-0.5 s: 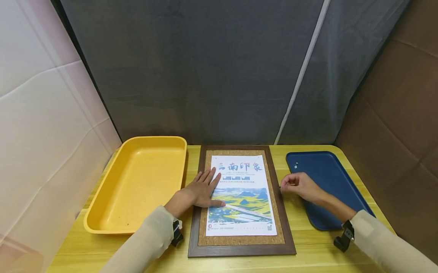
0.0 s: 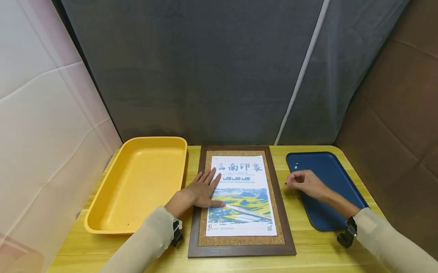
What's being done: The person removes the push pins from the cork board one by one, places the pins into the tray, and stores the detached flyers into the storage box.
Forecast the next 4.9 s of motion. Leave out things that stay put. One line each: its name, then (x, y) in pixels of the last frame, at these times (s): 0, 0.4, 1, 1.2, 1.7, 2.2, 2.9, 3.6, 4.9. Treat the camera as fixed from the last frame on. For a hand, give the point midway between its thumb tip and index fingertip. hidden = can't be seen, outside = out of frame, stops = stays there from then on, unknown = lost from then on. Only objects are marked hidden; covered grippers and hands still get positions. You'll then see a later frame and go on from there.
dark push pin: (285, 184) (291, 179) (300, 177) (301, 176) (301, 173) stops
right hand: (277, 184) (282, 180) (291, 176) (292, 175) (291, 172) (292, 172) (291, 173) (293, 170) (269, 183)

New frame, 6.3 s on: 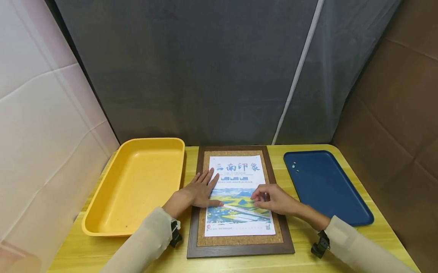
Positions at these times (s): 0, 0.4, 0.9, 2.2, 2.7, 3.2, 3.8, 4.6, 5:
right hand: (243, 202) (232, 209) (217, 216) (202, 224) stops

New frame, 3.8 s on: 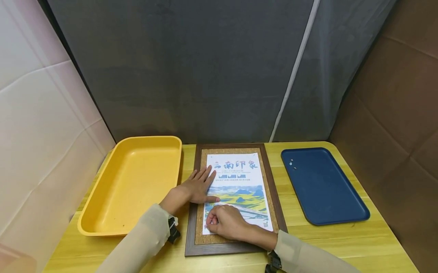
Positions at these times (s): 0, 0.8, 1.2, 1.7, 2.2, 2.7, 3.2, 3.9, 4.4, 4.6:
pink push pin: (207, 225) (207, 226) (211, 226) (220, 223) (229, 217) (236, 212) (243, 206) (249, 199) (255, 194) (258, 191)
right hand: (199, 225) (201, 224) (202, 224) (211, 221) (220, 215) (227, 211) (234, 205) (241, 197) (247, 192) (249, 191)

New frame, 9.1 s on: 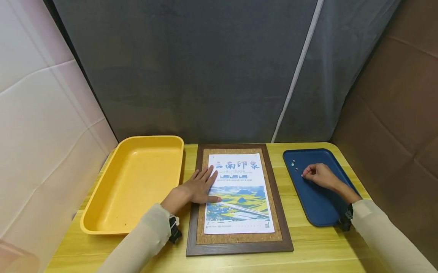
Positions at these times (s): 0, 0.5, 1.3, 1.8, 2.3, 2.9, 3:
right hand: (293, 176) (294, 175) (280, 169) (263, 172) (256, 175) (252, 177) (252, 177)

